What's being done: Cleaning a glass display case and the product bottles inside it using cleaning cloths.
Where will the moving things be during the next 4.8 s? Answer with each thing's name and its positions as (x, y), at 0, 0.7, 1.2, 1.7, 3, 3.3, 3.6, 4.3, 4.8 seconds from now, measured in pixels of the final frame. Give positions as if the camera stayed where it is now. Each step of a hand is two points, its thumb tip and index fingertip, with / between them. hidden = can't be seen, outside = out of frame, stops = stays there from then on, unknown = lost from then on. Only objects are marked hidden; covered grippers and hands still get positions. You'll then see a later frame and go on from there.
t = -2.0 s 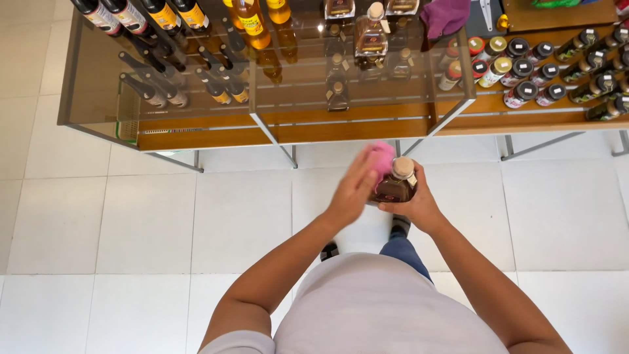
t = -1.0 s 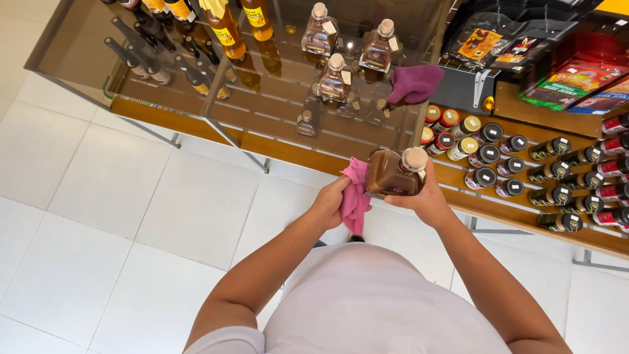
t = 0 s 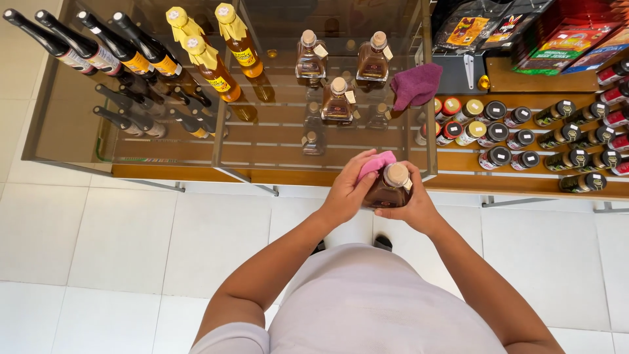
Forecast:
square glass bottle of brown liquid: (387, 188) (385, 195) (398, 173) (376, 182) (377, 177) (373, 175) (378, 165) (405, 174) (405, 180)
pink cloth: (376, 163) (381, 165) (375, 162) (354, 188) (344, 177) (348, 182) (349, 171) (367, 155) (379, 161)
left hand: (372, 173)/(377, 154) (373, 172)/(384, 164) (372, 182)/(380, 159) (351, 153)/(375, 153) (338, 144)/(359, 142) (344, 149)/(360, 146) (338, 149)/(353, 145) (358, 152)/(372, 144) (379, 183)/(395, 175)
right hand: (379, 213)/(395, 163) (384, 223)/(392, 165) (384, 199)/(401, 155) (377, 210)/(381, 145) (377, 206)/(386, 152) (373, 201)/(383, 138) (373, 179)/(399, 141) (424, 171)/(422, 154) (417, 172)/(413, 154)

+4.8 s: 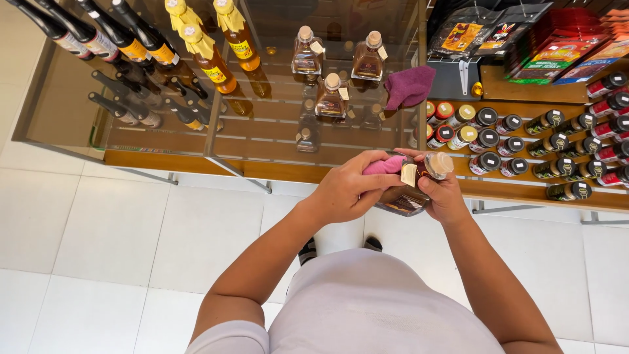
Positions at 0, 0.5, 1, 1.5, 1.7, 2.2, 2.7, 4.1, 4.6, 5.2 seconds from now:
square glass bottle of brown liquid: (409, 186) (391, 184) (374, 173) (371, 178) (378, 186) (406, 180) (452, 172) (230, 241) (230, 250) (296, 188)
pink cloth: (384, 166) (371, 154) (368, 193) (358, 135) (387, 154) (401, 218) (390, 204) (313, 259) (311, 269) (308, 222)
left hand: (384, 187)/(400, 180) (374, 159)/(377, 145) (362, 153)/(384, 149) (356, 144)/(363, 134) (387, 171)/(398, 152) (380, 155)/(406, 161) (388, 169)/(400, 167) (310, 215)/(327, 221) (306, 222)/(325, 228) (304, 203)/(311, 202)
right hand: (421, 178)/(417, 160) (412, 184)/(411, 162) (399, 175)/(394, 147) (402, 176)/(401, 163) (398, 181)/(398, 157) (406, 188)/(394, 163) (428, 181)/(423, 161) (311, 249)/(311, 220) (315, 263)/(338, 221) (333, 230)/(345, 202)

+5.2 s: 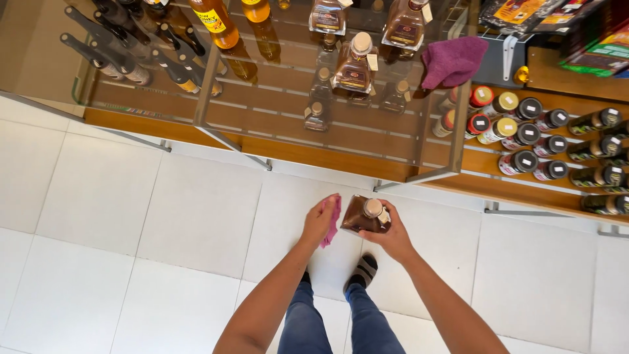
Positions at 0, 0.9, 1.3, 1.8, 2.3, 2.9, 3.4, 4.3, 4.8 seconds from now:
square glass bottle of brown liquid: (366, 214) (358, 151) (360, 147) (362, 147) (379, 129) stops
pink cloth: (331, 219) (341, 170) (346, 173) (348, 175) (322, 232) (314, 254) (327, 200) (337, 124) (318, 105)
left hand: (330, 198)/(336, 196) (346, 143)/(350, 137) (348, 144)/(350, 138) (349, 146)/(351, 140) (323, 227)/(327, 212) (300, 282)/(298, 241) (307, 193)/(313, 187) (332, 128)/(317, 99) (327, 135)/(328, 110)
right hand: (361, 233)/(377, 200) (356, 160)/(367, 133) (357, 158)/(371, 129) (359, 157)/(376, 129) (336, 220)/(349, 200) (329, 234)/(314, 228) (341, 193)/(341, 181) (382, 151)/(376, 137) (350, 136)/(344, 123)

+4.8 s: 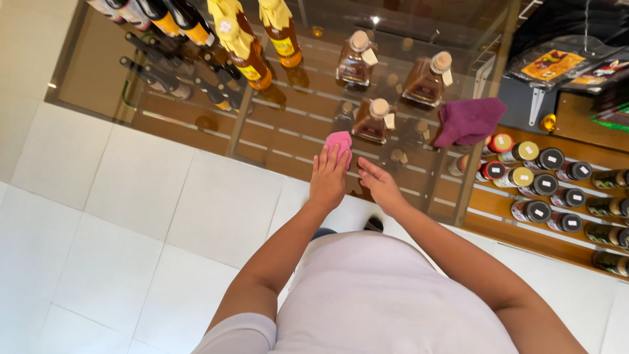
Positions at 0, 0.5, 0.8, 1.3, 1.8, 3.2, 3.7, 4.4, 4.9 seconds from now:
pink cloth: (338, 147) (342, 111) (342, 117) (348, 108) (347, 106) (322, 102) (310, 101) (311, 87) (311, 86)
left hand: (343, 173)/(347, 152) (343, 139)/(350, 117) (338, 146)/(347, 123) (343, 132)/(356, 111) (349, 127)/(356, 106) (325, 121)/(332, 98) (319, 120)/(317, 100) (316, 107)/(317, 84) (317, 107)/(313, 84)
right hand: (363, 174)/(360, 161) (352, 165)/(353, 149) (353, 164)/(356, 146) (352, 163)/(357, 145) (351, 165)/(356, 145) (354, 164)/(358, 144) (343, 154)/(349, 135) (333, 146)/(340, 128) (332, 145)/(340, 128)

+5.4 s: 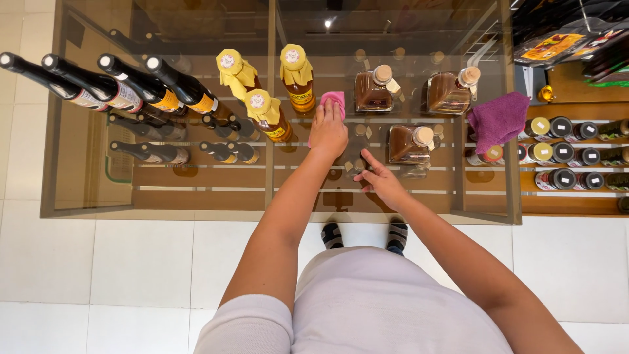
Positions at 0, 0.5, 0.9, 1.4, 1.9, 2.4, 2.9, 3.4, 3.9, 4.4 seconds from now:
pink cloth: (331, 105) (334, 100) (338, 120) (369, 131) (366, 147) (372, 176) (411, 186) (410, 179) (434, 167) (428, 134)
left hand: (342, 125)/(334, 103) (344, 118)/(344, 98) (345, 141)/(344, 117) (370, 152)/(378, 130) (365, 167)/(372, 147) (371, 196)/(380, 177) (407, 208)/(418, 187) (408, 202)/(417, 179) (438, 189)/(439, 166) (446, 148)/(432, 128)
right hand: (364, 172)/(364, 151) (365, 172)/(364, 152) (370, 174)/(369, 154) (383, 177)/(385, 156) (389, 186)/(392, 167) (396, 196)/(396, 176) (425, 189)/(420, 182) (438, 180)/(435, 174) (457, 172)/(452, 163) (466, 173)/(458, 163)

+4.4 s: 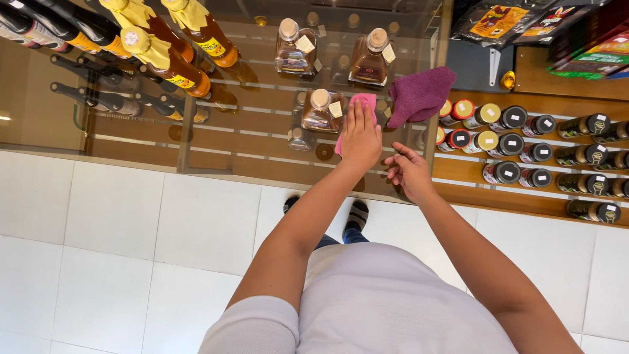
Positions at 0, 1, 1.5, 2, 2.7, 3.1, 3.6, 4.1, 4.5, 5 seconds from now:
pink cloth: (361, 110) (368, 126) (355, 166) (342, 170) stops
purple cloth: (420, 95) (420, 95) (420, 95) (419, 95) (406, 116) (399, 125) (401, 131) (402, 137) (401, 132) (391, 130)
left hand: (379, 127)/(366, 104) (367, 148)/(374, 125) (363, 181)/(373, 174) (381, 154)/(384, 148) (390, 134)/(383, 118) (389, 132)/(382, 115) (392, 121)/(380, 108) (392, 124)/(396, 125) (398, 151)/(404, 130) (388, 160)/(396, 138)
right hand: (397, 155)/(394, 145) (407, 154)/(402, 145) (400, 147)/(398, 137) (416, 121)/(427, 92) (423, 115)/(431, 96) (407, 132)/(421, 114) (407, 128)/(417, 124) (405, 132)/(414, 108) (405, 134)/(417, 121) (399, 139)/(400, 122)

